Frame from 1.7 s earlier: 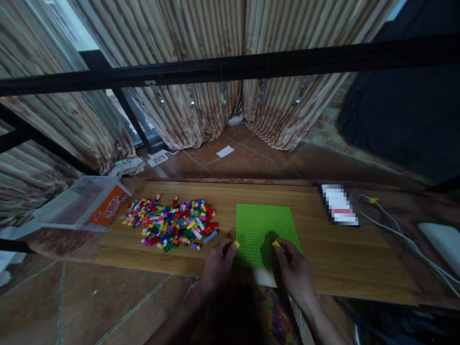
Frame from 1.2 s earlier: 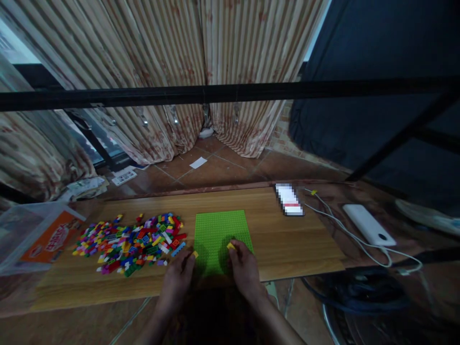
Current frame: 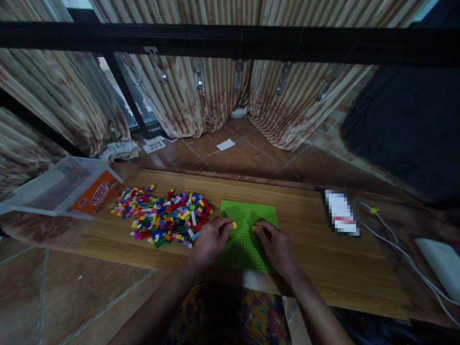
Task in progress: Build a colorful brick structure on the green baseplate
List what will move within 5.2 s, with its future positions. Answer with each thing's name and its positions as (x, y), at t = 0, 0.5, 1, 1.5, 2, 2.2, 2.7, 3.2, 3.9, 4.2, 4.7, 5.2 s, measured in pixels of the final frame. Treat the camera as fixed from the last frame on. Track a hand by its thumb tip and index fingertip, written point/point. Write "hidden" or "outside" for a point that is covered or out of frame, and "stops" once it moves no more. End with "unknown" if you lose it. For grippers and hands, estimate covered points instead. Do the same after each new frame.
yellow brick: (256, 228) (257, 228) (241, 219) (240, 219) (240, 219) (240, 220) (240, 220) hidden hidden hidden (240, 221) (240, 221)
yellow brick: (234, 225) (220, 232) (203, 224) (211, 228) stops
left hand: (232, 225)/(235, 226) (219, 233)/(222, 234) (197, 223)/(200, 215) (236, 238)/(235, 221) (239, 241)/(238, 224) (239, 242)/(238, 225) (238, 241)/(238, 223) (239, 242)/(240, 221) (238, 239)/(240, 219) (240, 238)/(241, 221) (233, 237)/(236, 221) (212, 261)/(220, 247)
right hand: (258, 228)/(256, 226) (259, 231)/(256, 228) (242, 222)/(239, 219) (248, 223)/(245, 217) (246, 229)/(242, 220) (246, 230)/(242, 221) (246, 231)/(242, 221) (246, 233)/(240, 222) (245, 232)/(240, 221) (244, 231)/(239, 222) (258, 233)/(246, 218) (246, 238)/(234, 225)

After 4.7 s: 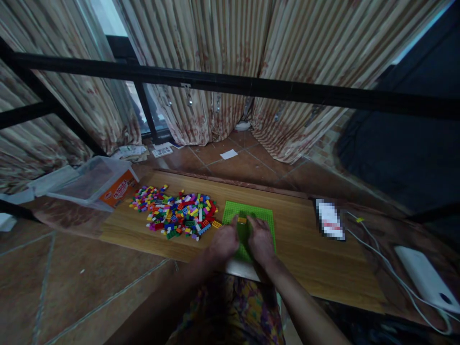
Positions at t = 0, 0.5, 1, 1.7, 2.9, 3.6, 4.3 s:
dark green brick: hidden hidden hidden (188, 225) (256, 220) (257, 223) (249, 220)
left hand: (234, 233)/(237, 220) (216, 251)/(224, 240) (199, 247)/(205, 240) (183, 241)/(190, 238) (225, 240)/(232, 239) (234, 228)/(236, 218) (236, 235)/(244, 221)
right hand: (257, 231)/(246, 218) (245, 235)/(235, 224) (217, 230)/(214, 224) (194, 227)/(191, 222) (257, 220)/(253, 224) (257, 227)/(254, 223) (252, 223)/(247, 221)

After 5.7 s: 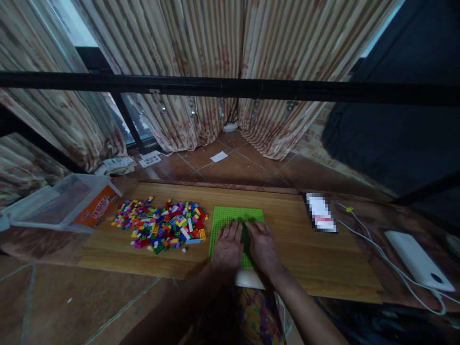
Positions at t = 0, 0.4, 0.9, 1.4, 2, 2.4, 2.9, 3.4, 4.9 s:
yellow brick: (203, 234) (203, 234) (203, 234) (203, 234) (203, 234) (203, 235) (203, 234) (247, 234) (248, 226)
left hand: (240, 244)/(242, 226) (241, 243)/(242, 227) (240, 246)/(241, 228) (227, 289)/(230, 270) (226, 289)/(231, 272) (225, 289)/(231, 273) (225, 289)/(232, 270) (223, 284)/(230, 268) (234, 242)/(240, 229)
right hand: (255, 235)/(245, 225) (249, 239)/(244, 226) (249, 238)/(244, 226) (250, 238)/(245, 226) (225, 240)/(222, 230) (203, 241)/(199, 231) (206, 238)/(200, 229) (250, 235)/(248, 229) (249, 230)/(246, 223)

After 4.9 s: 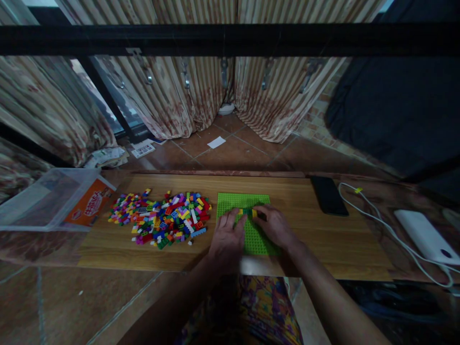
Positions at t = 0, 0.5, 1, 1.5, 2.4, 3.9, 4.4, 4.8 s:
left hand: (241, 232)/(246, 218) (246, 226)/(252, 213) (250, 225)/(255, 215) (227, 233)/(234, 211) (232, 217)/(227, 203) (175, 262)/(181, 261) (197, 252)/(196, 259) (198, 250)/(197, 254)
right hand: (255, 218)/(251, 211) (255, 217)/(250, 214) (256, 219)/(250, 214) (263, 209)/(258, 203) (237, 190)/(234, 185) (221, 259)/(214, 255) (283, 250)/(279, 240) (282, 247)/(279, 239)

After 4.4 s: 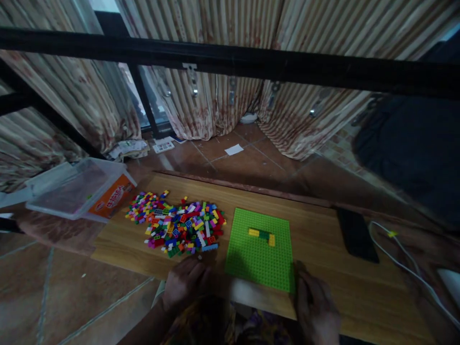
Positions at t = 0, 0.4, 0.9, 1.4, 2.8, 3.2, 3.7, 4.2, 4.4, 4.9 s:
left hand: (207, 269)/(204, 275) (207, 266)/(206, 271) (209, 269)/(204, 273) (206, 269)/(204, 272) (252, 233)/(259, 228) (249, 234)/(255, 232) (250, 234)/(256, 233) (250, 235)/(255, 232) stops
right hand: (299, 287)/(295, 274) (298, 283)/(294, 272) (299, 280)/(295, 270) (301, 278)/(295, 268) (269, 241)/(265, 232) (266, 243)/(260, 234) (265, 242)/(260, 235) (265, 241)/(263, 231) (263, 239)/(262, 229) (264, 239)/(262, 234)

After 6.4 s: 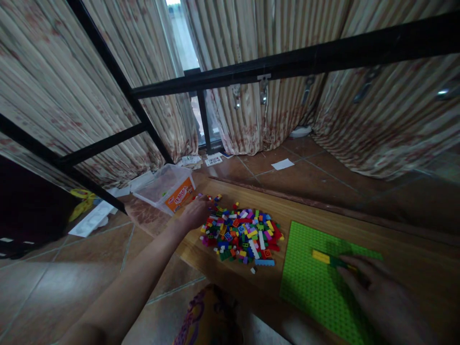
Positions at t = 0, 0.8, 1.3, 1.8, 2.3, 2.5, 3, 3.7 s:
light gray brick: hidden hidden (356, 263) (360, 263) (365, 263) (379, 268) (335, 258) (311, 248)
left hand: (210, 212)/(216, 211) (208, 214)/(209, 214) (361, 272)/(352, 270) (354, 267)/(350, 273) (308, 241)/(309, 240) (308, 242)/(309, 240) (310, 242)/(312, 240) (305, 247)/(312, 238)
right hand: (340, 268)/(339, 261) (349, 264)/(343, 257) (406, 272)/(398, 262) (355, 272)/(353, 255) (363, 270)/(363, 260) (375, 275)/(376, 267) (335, 266)/(333, 252) (314, 258)/(309, 244)

